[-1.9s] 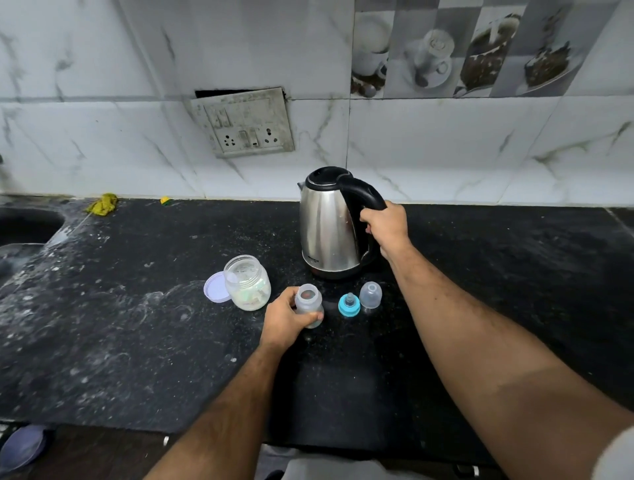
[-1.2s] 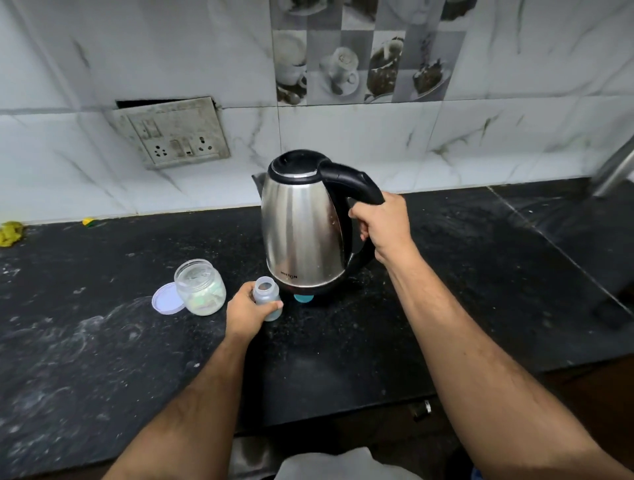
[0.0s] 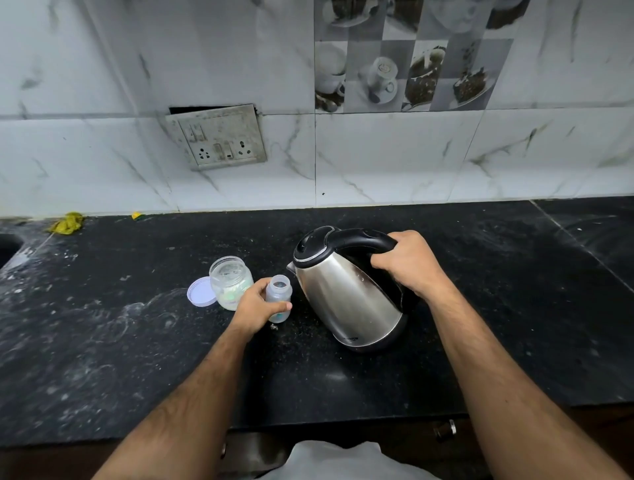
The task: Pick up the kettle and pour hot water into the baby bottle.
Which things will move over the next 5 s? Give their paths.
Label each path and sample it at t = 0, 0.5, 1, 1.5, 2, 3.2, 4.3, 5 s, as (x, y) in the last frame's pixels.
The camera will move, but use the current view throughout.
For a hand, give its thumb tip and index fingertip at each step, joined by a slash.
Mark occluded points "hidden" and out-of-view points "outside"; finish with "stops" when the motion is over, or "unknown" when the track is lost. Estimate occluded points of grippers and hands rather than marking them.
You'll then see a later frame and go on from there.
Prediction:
stainless steel electric kettle: (350, 288) (354, 292) (357, 297) (357, 297) (358, 297) (360, 295) (363, 295) (352, 287)
translucent baby bottle: (278, 300) (285, 305) (286, 306) (285, 305) (286, 305) (287, 305) (291, 305) (290, 301)
left hand: (291, 310)/(283, 286) (297, 315)/(289, 290) (297, 317)/(289, 291) (296, 317)/(288, 290) (297, 317)/(290, 290) (299, 316)/(291, 291) (303, 315)/(296, 289) (301, 311)/(294, 286)

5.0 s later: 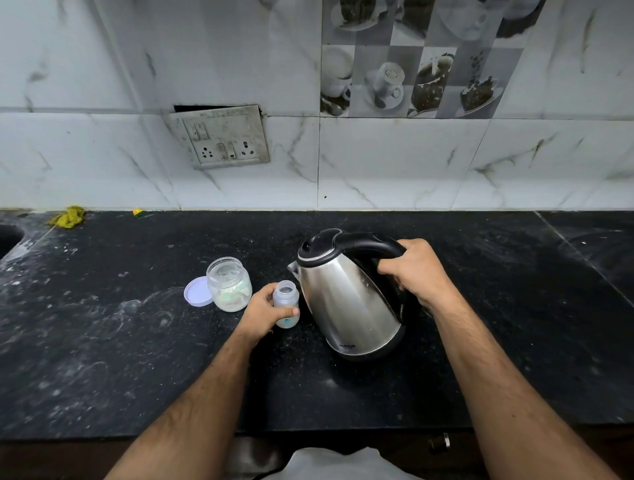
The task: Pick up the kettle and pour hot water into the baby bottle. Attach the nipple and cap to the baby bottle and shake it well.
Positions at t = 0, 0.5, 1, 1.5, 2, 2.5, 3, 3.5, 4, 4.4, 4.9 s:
stainless steel electric kettle: (349, 294) (338, 240) (318, 211) (304, 223) (311, 226) stops
translucent baby bottle: (286, 305) (285, 301) (285, 292) (281, 285) (285, 281) (285, 288) (284, 308) (291, 332) (292, 334) stops
bottle nipple with blue ring: hidden (327, 305) (327, 305) (327, 305) (327, 305) (327, 305) (324, 301) (321, 299) (308, 305) (302, 314) (301, 317)
left hand: (297, 316)/(291, 290) (295, 310)/(287, 287) (294, 301)/(287, 280) (290, 293)/(284, 272) (294, 289)/(289, 268) (293, 298)/(288, 276) (295, 317)/(287, 295) (299, 345)/(296, 317) (301, 347)/(293, 320) stops
right hand: (382, 270)/(386, 266) (375, 228)/(388, 228) (349, 204)/(358, 205) (331, 217)/(334, 216) (344, 224)/(345, 221) (366, 223)/(368, 211) (327, 308)/(324, 288) (317, 307)/(320, 283) (301, 315)/(296, 294) (293, 323)/(289, 308) (291, 326)/(288, 314)

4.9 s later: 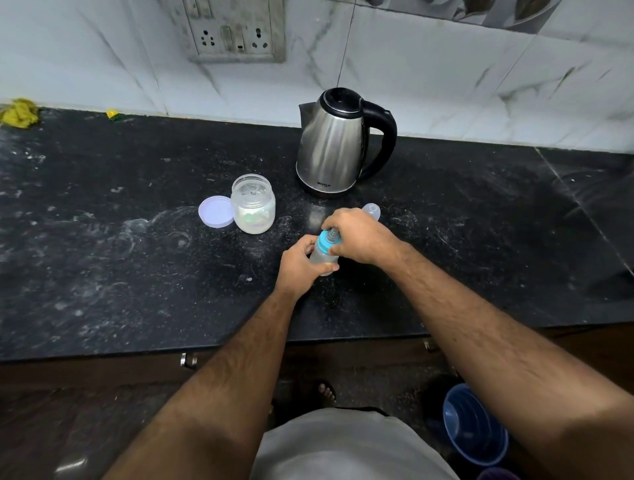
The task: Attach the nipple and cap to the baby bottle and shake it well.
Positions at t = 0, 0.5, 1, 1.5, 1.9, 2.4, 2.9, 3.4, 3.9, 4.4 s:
right hand: (334, 248)/(329, 237) (332, 257)/(327, 217) (329, 256)/(327, 219) (328, 259)/(327, 222) (325, 253)/(338, 233) (321, 250)/(343, 234) (315, 251)/(338, 236) (324, 257)/(328, 240) (327, 261)/(321, 239) (318, 253)/(330, 237)

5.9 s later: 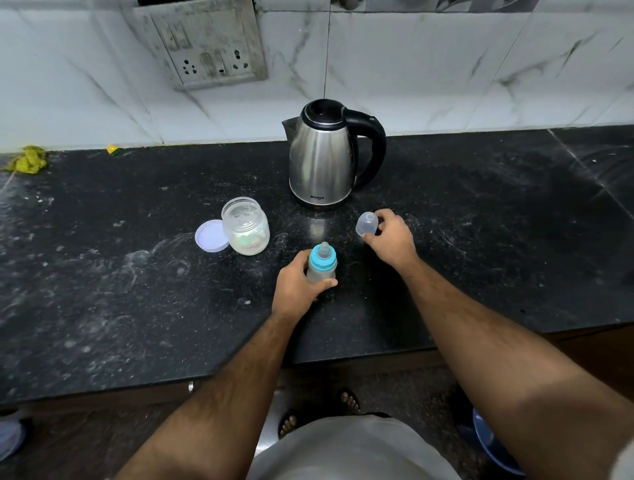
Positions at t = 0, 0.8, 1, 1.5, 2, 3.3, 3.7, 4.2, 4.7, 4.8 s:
translucent baby bottle: (320, 274) (321, 275) (320, 275) (320, 276) (320, 277) (320, 276) (357, 263) (386, 271) (404, 251) (397, 267)
bottle nipple with blue ring: (323, 256) (324, 256) (324, 256) (322, 258) (323, 259) (323, 258) (369, 232) (399, 233) (434, 216) (417, 226)
clear bottle cap: (367, 225) (357, 233) (348, 231) (322, 254) (321, 254) (324, 250) (376, 221) (410, 223) (449, 206) (431, 216)
left hand: (337, 283)/(321, 253) (328, 284)/(316, 253) (327, 283)/(315, 254) (323, 280)/(312, 254) (324, 281)/(314, 259) (302, 302)/(292, 285) (321, 294)/(306, 270) (321, 301)/(298, 274) stops
right hand: (365, 236)/(375, 217) (353, 241)/(367, 218) (347, 237)/(360, 219) (326, 265)/(325, 238) (324, 269)/(323, 242) (312, 280)/(325, 251) (353, 253)/(369, 223) (391, 249)/(415, 204) (421, 231)/(450, 199) (408, 242)/(432, 205)

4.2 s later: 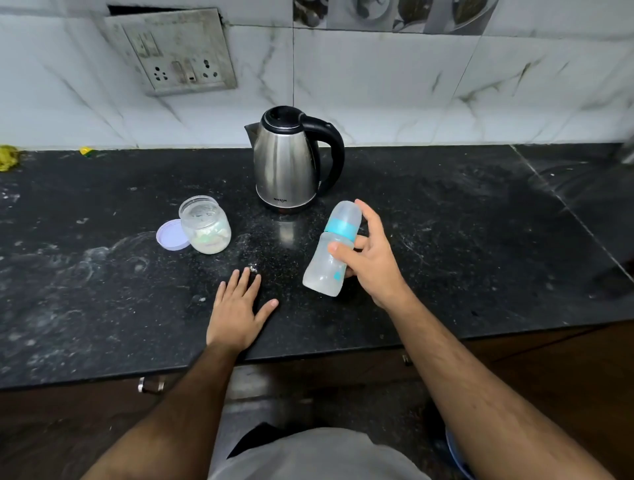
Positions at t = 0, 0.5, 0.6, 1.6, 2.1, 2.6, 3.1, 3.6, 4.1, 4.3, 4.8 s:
translucent baby bottle: (328, 265) (346, 246) (338, 261) (322, 273) (322, 263) (337, 247) (340, 233) (322, 255) (323, 249) (332, 238) (320, 247)
bottle nipple with blue ring: (341, 229) (373, 212) (357, 222) (332, 234) (332, 224) (358, 214) (364, 201) (337, 217) (341, 211) (355, 204) (335, 209)
clear bottle cap: (345, 216) (381, 201) (363, 210) (335, 219) (334, 209) (364, 203) (372, 190) (342, 204) (347, 199) (363, 194) (340, 196)
right hand: (331, 243)/(357, 201) (359, 226)/(389, 197) (346, 236)/(372, 202) (324, 251)/(346, 206) (325, 242)/(345, 195) (345, 227)/(370, 197) (350, 213)/(378, 186) (330, 230)/(352, 195) (330, 224)/(354, 192) (341, 217)/(368, 190) (325, 221)/(349, 186)

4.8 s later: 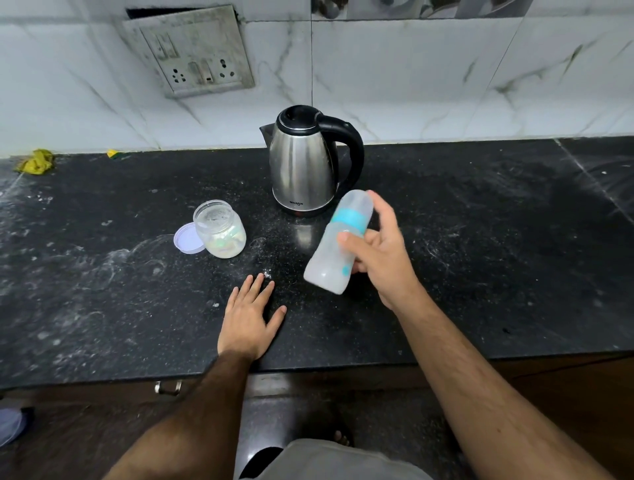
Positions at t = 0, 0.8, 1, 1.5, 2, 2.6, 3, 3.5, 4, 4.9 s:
translucent baby bottle: (333, 259) (347, 251) (352, 247) (342, 268) (350, 252) (350, 253) (346, 270) (354, 257) (353, 266) (344, 270)
bottle nipple with blue ring: (350, 219) (370, 211) (377, 207) (354, 224) (375, 213) (374, 214) (360, 227) (374, 216) (370, 223) (357, 226)
clear bottle cap: (356, 204) (377, 199) (385, 196) (357, 208) (384, 199) (381, 201) (366, 211) (381, 204) (376, 209) (361, 211)
right hand: (338, 232)/(365, 192) (358, 223)/(385, 192) (363, 221)/(391, 191) (347, 241)/(367, 194) (360, 229)/(392, 191) (358, 230)/(387, 193) (352, 240)/(377, 198) (364, 234)/(386, 195) (357, 238)/(383, 198) (348, 241)/(373, 197)

